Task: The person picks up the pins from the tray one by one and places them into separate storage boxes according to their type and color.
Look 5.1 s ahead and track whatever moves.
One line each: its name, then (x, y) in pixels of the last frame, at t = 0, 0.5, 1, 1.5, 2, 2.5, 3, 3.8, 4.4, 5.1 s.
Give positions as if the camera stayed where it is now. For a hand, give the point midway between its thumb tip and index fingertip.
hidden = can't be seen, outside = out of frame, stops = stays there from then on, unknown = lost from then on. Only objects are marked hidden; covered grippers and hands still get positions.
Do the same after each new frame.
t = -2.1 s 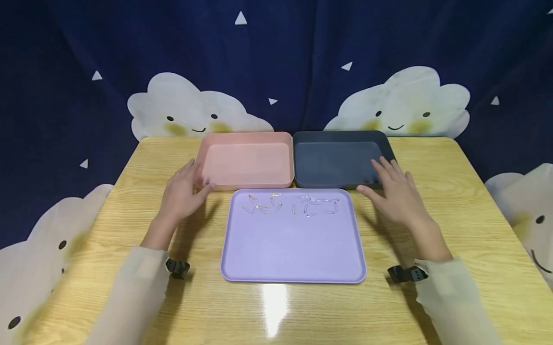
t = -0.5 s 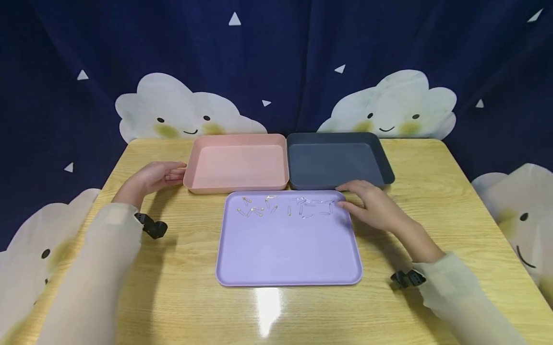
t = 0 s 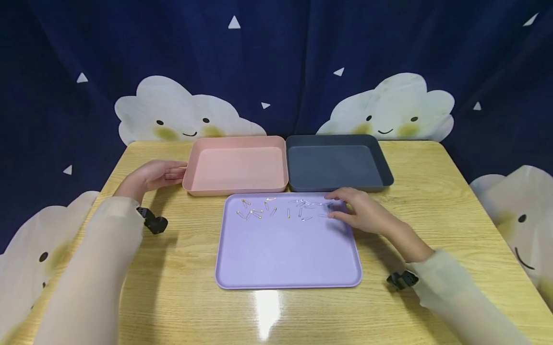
silver safety pin: (322, 217) hidden hidden hidden hidden hidden (326, 228) (322, 227) (313, 218) (298, 199)
right hand: (330, 207) (326, 213) (326, 215) (325, 219) (324, 217) (326, 218) (327, 226) (321, 224) (312, 216) (297, 197)

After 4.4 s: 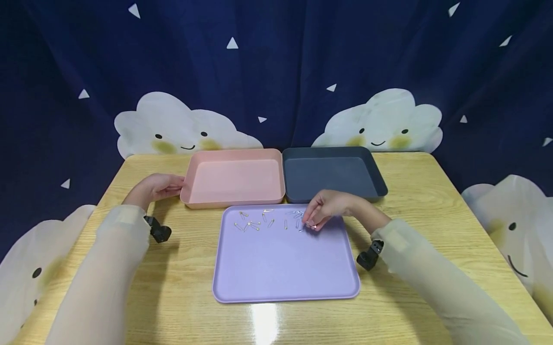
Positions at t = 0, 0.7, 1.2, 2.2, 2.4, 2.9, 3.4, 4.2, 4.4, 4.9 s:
silver safety pin: (310, 227) (295, 208) (283, 194) (261, 175) (259, 174) (257, 176) (254, 182) stops
right hand: (309, 225) (294, 206) (281, 192) (261, 175) (259, 174) (256, 176) (262, 173) (290, 197) (295, 207) (303, 230)

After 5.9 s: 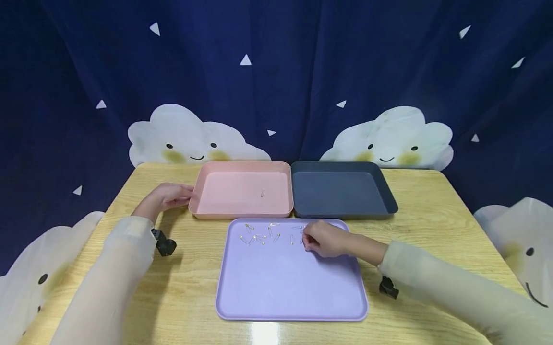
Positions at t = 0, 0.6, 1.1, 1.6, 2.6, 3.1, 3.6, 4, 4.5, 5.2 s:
silver safety pin: hidden (310, 249) (305, 247) (294, 230) (280, 199) (276, 186) (270, 182) (269, 185) (266, 192) (266, 192)
right hand: (311, 248) (310, 247) (306, 244) (295, 229) (281, 196) (275, 184) (270, 179) (272, 182) (273, 189) (301, 224)

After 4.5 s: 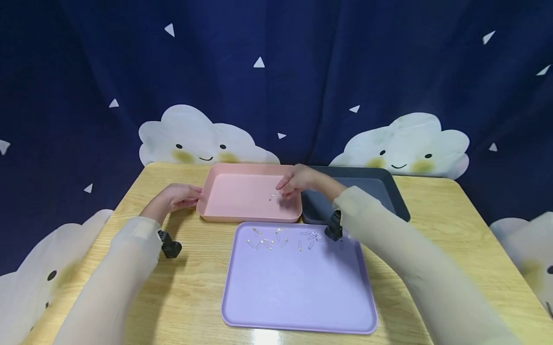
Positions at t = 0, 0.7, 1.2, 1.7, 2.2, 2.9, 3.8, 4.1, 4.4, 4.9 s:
silver safety pin: hidden hidden hidden hidden hidden (317, 252) (299, 222) (294, 208) (290, 199) (286, 188)
right hand: (282, 192) (310, 230) (322, 245) (324, 250) (326, 252) (318, 250) (300, 221) (295, 206) (290, 196) (285, 185)

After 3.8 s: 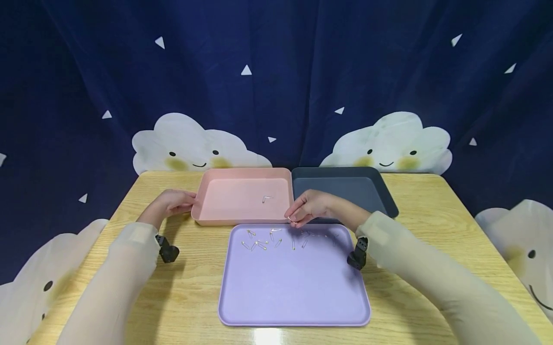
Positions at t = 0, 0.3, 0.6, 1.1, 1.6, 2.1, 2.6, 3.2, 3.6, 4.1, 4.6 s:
silver safety pin: (290, 220) (285, 208) (281, 199) (277, 189) (273, 188) (268, 193) stops
right hand: (292, 220) (287, 206) (282, 196) (277, 186) (274, 186) (274, 185) (273, 200) (294, 232) (303, 244) (308, 247) (314, 246)

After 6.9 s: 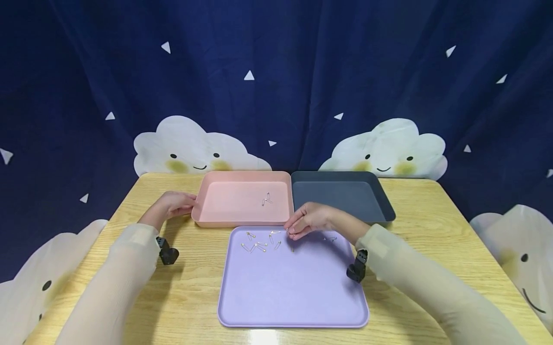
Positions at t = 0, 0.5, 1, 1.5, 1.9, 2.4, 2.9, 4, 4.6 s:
silver safety pin: (290, 235) (283, 216) (279, 199) (274, 190) (271, 193) stops
right hand: (290, 230) (284, 213) (279, 197) (275, 189) (275, 190) (272, 192) (278, 210) (307, 249) (313, 244)

